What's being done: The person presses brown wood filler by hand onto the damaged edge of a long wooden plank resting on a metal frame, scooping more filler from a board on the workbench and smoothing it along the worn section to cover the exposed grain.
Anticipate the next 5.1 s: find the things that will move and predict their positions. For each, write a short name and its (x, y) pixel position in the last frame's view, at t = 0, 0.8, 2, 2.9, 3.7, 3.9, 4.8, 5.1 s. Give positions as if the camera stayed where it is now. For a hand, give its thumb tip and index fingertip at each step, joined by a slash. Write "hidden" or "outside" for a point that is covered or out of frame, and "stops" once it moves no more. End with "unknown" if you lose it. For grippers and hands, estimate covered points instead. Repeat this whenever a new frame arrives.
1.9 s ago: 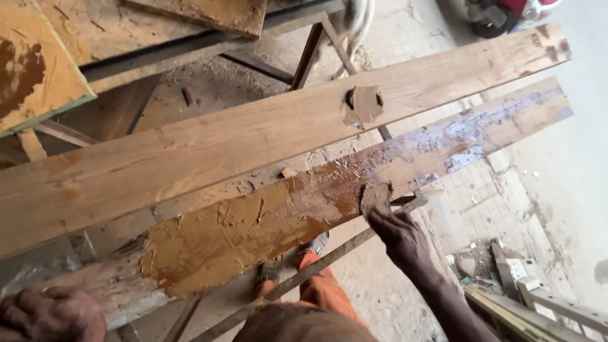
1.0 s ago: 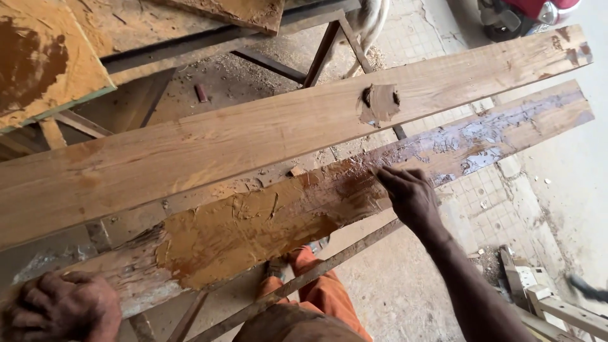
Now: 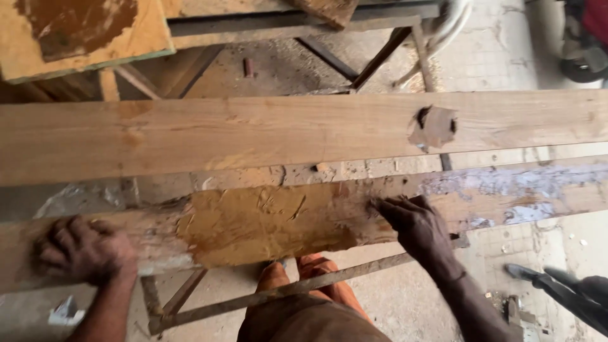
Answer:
small flat filler-coated scraper: (376, 204) (329, 228) (379, 233) (401, 236) (346, 257) (301, 270) (342, 275) (257, 271)
left hand: (91, 234)/(79, 230) (101, 222)/(89, 222) (103, 226)/(86, 223) (100, 227)/(81, 227) (107, 219)/(80, 220) (105, 220)/(80, 220) (103, 225)/(80, 224) (102, 225)/(80, 223)
right hand: (392, 204)/(374, 194) (349, 226)/(334, 221) (384, 251)/(377, 230) (388, 256)/(403, 243) (332, 275)/(352, 255) (288, 290)/(308, 265) (336, 295)/(345, 269) (274, 287)/(267, 272)

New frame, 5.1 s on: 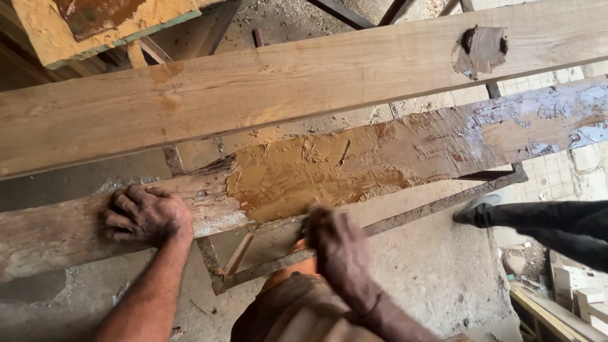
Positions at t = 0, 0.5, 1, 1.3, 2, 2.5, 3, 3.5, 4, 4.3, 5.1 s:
small flat filler-coated scraper: (313, 215) (370, 199) (324, 222) (363, 194) (316, 216) (319, 161) (325, 155) (335, 131) (329, 113) (375, 103) (258, 146)
left hand: (154, 190)/(133, 191) (143, 173)/(126, 177) (151, 173)/(130, 180) (152, 176)/(131, 180) (159, 177)/(136, 181) (157, 183)/(136, 186) (155, 188)/(133, 187) (153, 194)/(131, 193) (151, 195)/(135, 195) (149, 193)/(131, 192) (148, 193)/(126, 190)
right hand: (331, 228)/(324, 213) (362, 221)/(374, 202) (315, 238)/(336, 214) (359, 205)/(365, 189) (308, 233)/(319, 220) (337, 170)/(330, 161) (335, 169)/(320, 161) (348, 134)/(334, 132) (334, 106)/(323, 116) (392, 112)/(385, 106) (270, 155)/(253, 149)

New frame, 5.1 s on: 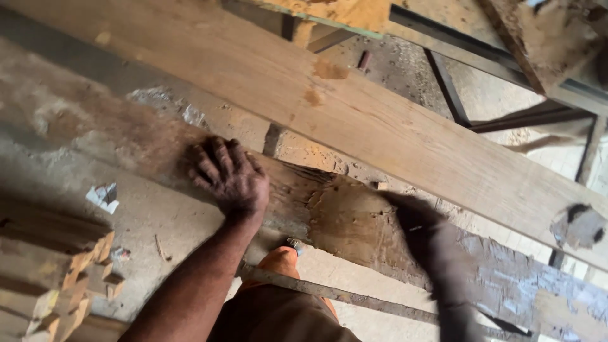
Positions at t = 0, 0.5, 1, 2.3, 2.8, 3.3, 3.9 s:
small flat filler-coated scraper: (385, 195) (368, 176) (407, 201) (385, 75) (501, 82) (556, 24) (550, 28)
left hand: (248, 157)/(232, 142) (250, 158)/(229, 142) (251, 160)/(233, 144) (244, 160)/(226, 147) (247, 158)/(229, 147) (251, 156)/(244, 147) (258, 151)/(252, 145)
right hand: (389, 208)/(380, 195) (374, 182)/(360, 175) (408, 217)/(402, 202) (401, 93)/(403, 73) (502, 95)/(503, 78) (559, 39)/(555, 28) (572, 25)/(553, 23)

